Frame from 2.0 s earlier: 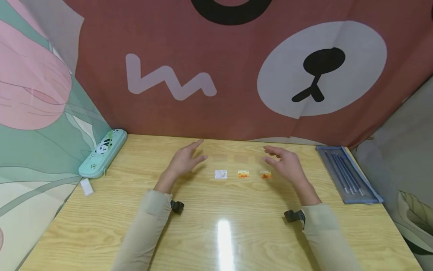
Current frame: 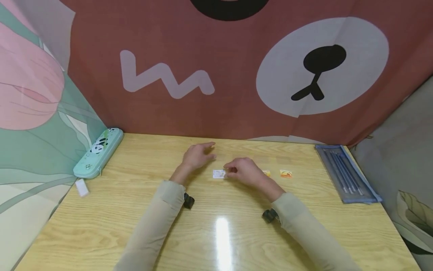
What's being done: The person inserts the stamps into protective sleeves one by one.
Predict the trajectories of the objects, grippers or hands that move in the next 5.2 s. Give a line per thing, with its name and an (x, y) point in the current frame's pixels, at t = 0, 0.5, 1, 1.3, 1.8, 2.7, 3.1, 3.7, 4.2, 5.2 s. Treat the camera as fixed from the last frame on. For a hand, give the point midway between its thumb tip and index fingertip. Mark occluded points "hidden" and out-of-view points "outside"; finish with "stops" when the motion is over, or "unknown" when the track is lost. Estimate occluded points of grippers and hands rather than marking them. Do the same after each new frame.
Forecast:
white stamp: (219, 174) (219, 174) (219, 174) (219, 174) (219, 174) (219, 175) (218, 174) (225, 162) (232, 152) (219, 188)
clear plastic stamp sleeve: (220, 157) (220, 157) (220, 157) (220, 157) (220, 157) (218, 157) (216, 156) (215, 155) (214, 149) (210, 148)
right hand: (225, 173) (226, 175) (225, 174) (225, 174) (225, 174) (225, 175) (226, 174) (232, 163) (239, 154) (233, 163)

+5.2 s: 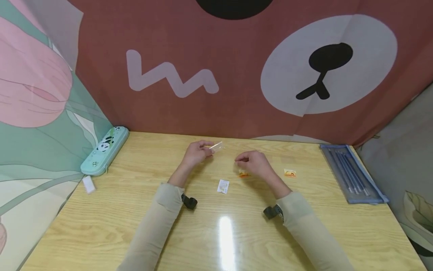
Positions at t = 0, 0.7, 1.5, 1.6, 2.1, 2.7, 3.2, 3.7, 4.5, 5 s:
white stamp: (223, 187) (223, 187) (223, 187) (223, 187) (230, 171) (252, 148) (257, 150) (262, 149) (262, 152) (258, 153)
clear plastic stamp sleeve: (214, 147) (214, 148) (215, 147) (216, 147) (218, 151) (219, 147) (218, 148) (220, 149) (223, 151) (225, 151)
left hand: (216, 149) (216, 151) (217, 152) (217, 153) (219, 152) (221, 150) (225, 150) stops
right hand: (237, 162) (226, 181) (226, 184) (226, 184) (235, 168) (259, 146) (262, 146) (265, 143) (262, 146) (259, 147)

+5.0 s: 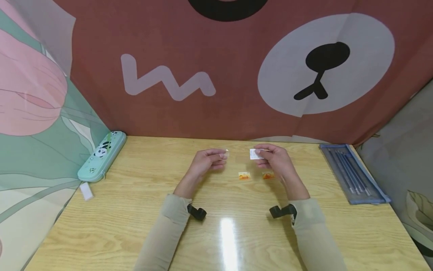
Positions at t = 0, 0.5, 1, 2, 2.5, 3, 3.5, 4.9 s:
white stamp: (256, 154) (254, 153) (253, 151) (249, 150) (246, 151) (247, 150) (246, 150) (243, 154)
clear plastic stamp sleeve: (223, 154) (225, 153) (226, 153) (231, 153) stops
right hand: (258, 149) (256, 150) (257, 148) (254, 149) (251, 149) (252, 148) (251, 148) (248, 153)

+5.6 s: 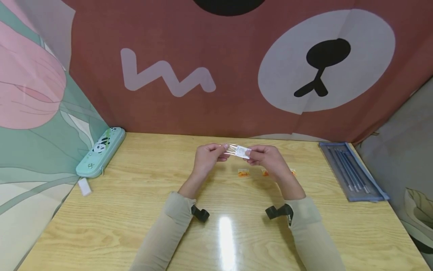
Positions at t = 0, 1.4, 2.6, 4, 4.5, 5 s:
left hand: (230, 147) (235, 151) (238, 147) (240, 155) (240, 153) (239, 148)

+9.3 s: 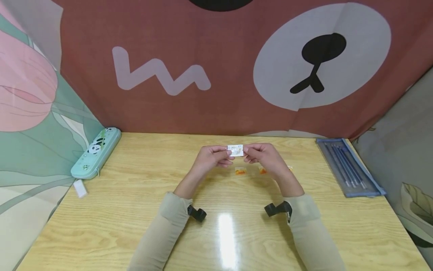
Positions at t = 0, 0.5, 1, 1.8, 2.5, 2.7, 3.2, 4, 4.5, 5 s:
white stamp: (235, 151) (234, 150) (235, 152) (236, 151) (235, 150) (235, 152) (231, 150) (217, 149) (213, 152) (211, 151)
clear plastic stamp sleeve: (235, 151) (234, 150) (234, 152) (235, 151) (234, 150) (234, 152) (230, 150) (216, 149) (212, 152) (210, 151)
left hand: (234, 152) (233, 152) (234, 154) (235, 154) (237, 150) (237, 152) (233, 150) (217, 149) (214, 151) (212, 151)
right hand: (244, 150) (244, 151) (244, 153) (244, 150) (244, 149) (243, 150) (243, 148) (246, 160) (245, 167) (247, 174)

